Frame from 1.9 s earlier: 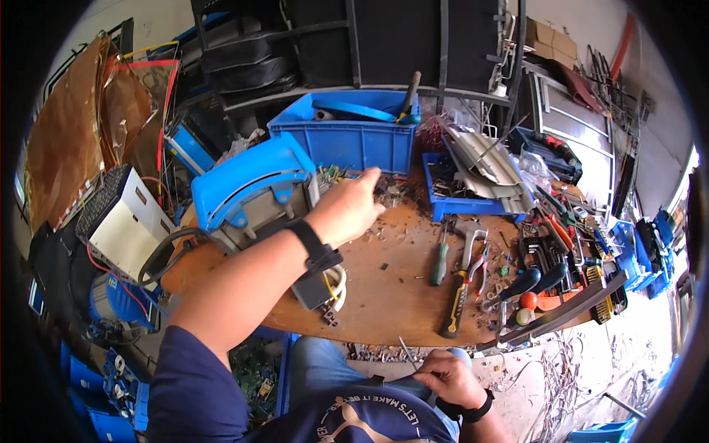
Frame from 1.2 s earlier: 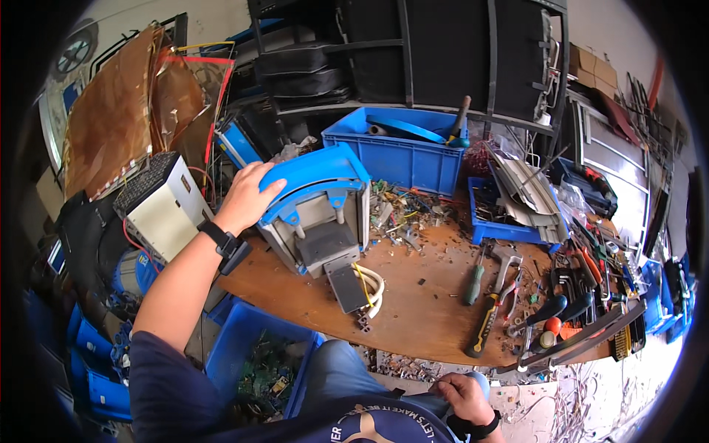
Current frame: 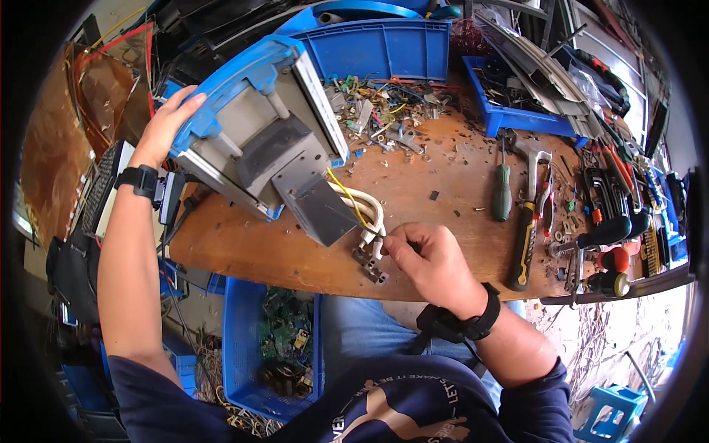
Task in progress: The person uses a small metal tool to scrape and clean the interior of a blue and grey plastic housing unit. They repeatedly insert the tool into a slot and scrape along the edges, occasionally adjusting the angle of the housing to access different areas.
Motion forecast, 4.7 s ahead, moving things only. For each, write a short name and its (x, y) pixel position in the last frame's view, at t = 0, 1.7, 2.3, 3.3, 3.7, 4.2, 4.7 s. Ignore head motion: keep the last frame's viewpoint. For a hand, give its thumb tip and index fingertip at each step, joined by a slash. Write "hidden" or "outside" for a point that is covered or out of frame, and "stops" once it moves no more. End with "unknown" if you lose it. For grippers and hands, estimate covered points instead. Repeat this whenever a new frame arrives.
thin metal hex key: (377, 234) (345, 208) (352, 218) (323, 195) stops
right hand: (388, 245)/(387, 253) (363, 205)/(357, 208) (380, 216)/(376, 214) (353, 186)/(349, 182) (353, 184)/(349, 185) (349, 193)/(349, 191) (352, 193)/(346, 190)

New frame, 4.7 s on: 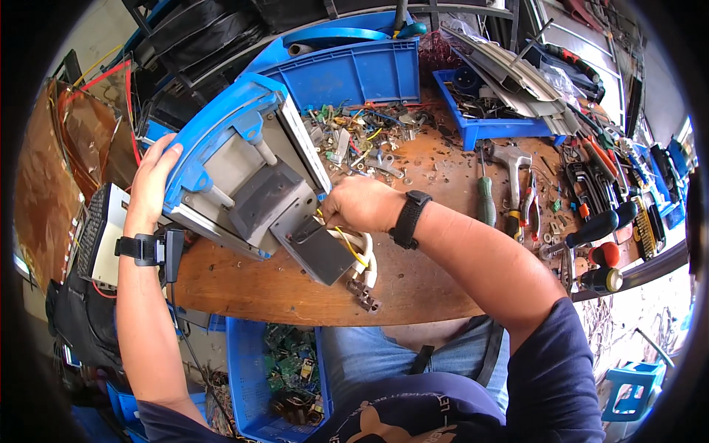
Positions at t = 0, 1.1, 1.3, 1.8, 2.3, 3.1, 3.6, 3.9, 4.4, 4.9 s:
left hand: (174, 145)/(174, 137) (175, 149)/(174, 138) (175, 149)/(174, 137) (175, 150)/(173, 138) (176, 151)/(173, 137) (185, 151)/(175, 137) stops
right hand: (337, 224)/(332, 222) (333, 215)/(335, 212) (329, 216)/(332, 214) (331, 208)/(332, 206) (328, 202)/(334, 199) (311, 204)/(310, 214) (267, 262)/(269, 260) (275, 261)/(276, 257) (271, 255)/(272, 248) (256, 241)/(264, 234)

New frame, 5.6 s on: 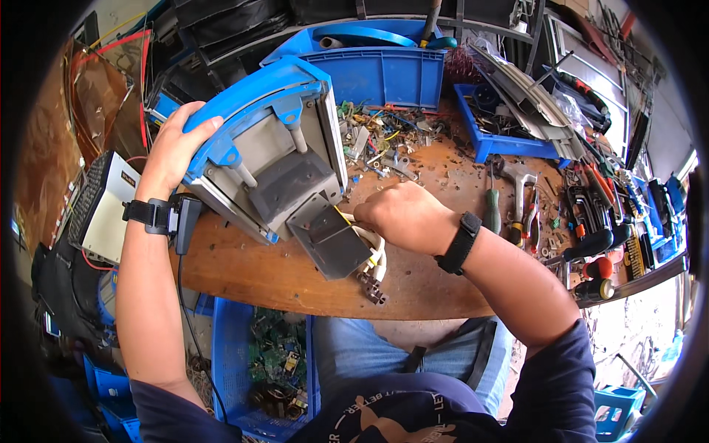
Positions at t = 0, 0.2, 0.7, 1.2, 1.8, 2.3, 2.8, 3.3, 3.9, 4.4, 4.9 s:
thin metal hex key: (333, 233) (334, 230) (333, 225) (333, 224) (333, 226) (330, 210) hidden hidden (322, 218) (332, 226) (333, 225)
right hand: (375, 222)/(372, 221) (371, 219)/(365, 215) (363, 218)/(361, 214) (361, 217)/(359, 212) (361, 216)/(359, 212) (360, 206)/(358, 200) (286, 266)/(272, 243) (293, 238)/(294, 228) (366, 213)/(367, 211) (363, 215)/(362, 214) (360, 217)/(358, 214)

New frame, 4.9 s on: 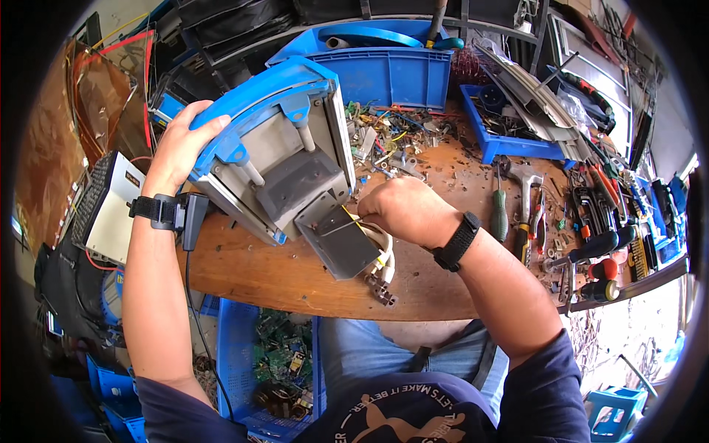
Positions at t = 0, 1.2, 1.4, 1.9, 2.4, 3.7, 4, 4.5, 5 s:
right hand: (369, 218)/(366, 216) (366, 215)/(370, 212) (369, 213)/(374, 209) (368, 208)/(369, 206) (371, 204)/(372, 200) (370, 218)/(371, 214) (376, 212)/(376, 211) (365, 211)/(369, 210) (364, 203)/(367, 202)

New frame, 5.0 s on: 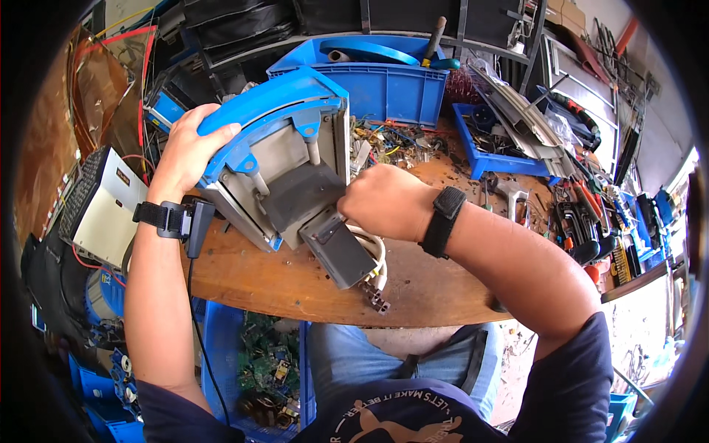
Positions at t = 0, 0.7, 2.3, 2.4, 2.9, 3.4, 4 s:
thin metal hex key: (331, 227) (339, 222) hidden (336, 234) (354, 235) (340, 234) (339, 235)
right hand: (362, 212)/(365, 211) (359, 214)/(367, 201) (301, 231)/(307, 229) (340, 226)/(339, 218) (375, 235)/(377, 229) (362, 228)/(362, 223) (362, 229)/(362, 222)

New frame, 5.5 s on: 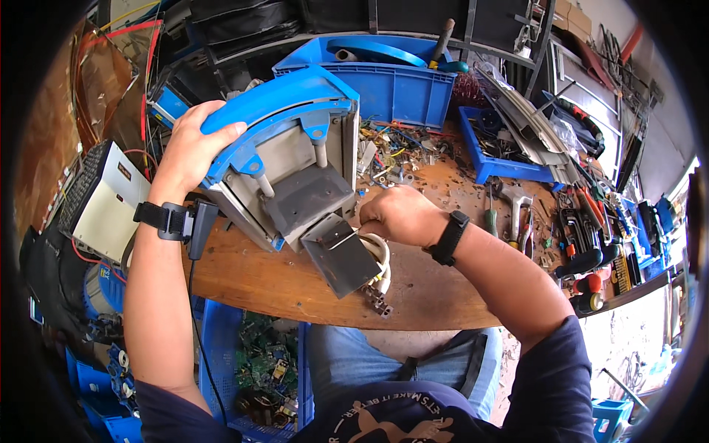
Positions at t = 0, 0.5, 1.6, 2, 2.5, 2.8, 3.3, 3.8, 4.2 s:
thin metal hex key: (346, 238) (348, 236) hidden hidden (371, 259) (427, 279) (428, 274) (424, 275) (429, 272)
left hand: (238, 126)/(219, 108) (242, 124)/(222, 104) (240, 125)/(223, 106) (237, 126)/(220, 106) (239, 120)/(224, 102) (233, 120)/(218, 101) (229, 116)/(218, 108) (245, 127)/(222, 110) (260, 129)/(224, 100)
right hand: (364, 231)/(364, 223) (368, 225)/(371, 214) (282, 310)/(273, 274) (275, 287)/(271, 270) (404, 267)/(408, 263) (447, 287)/(449, 286) stops

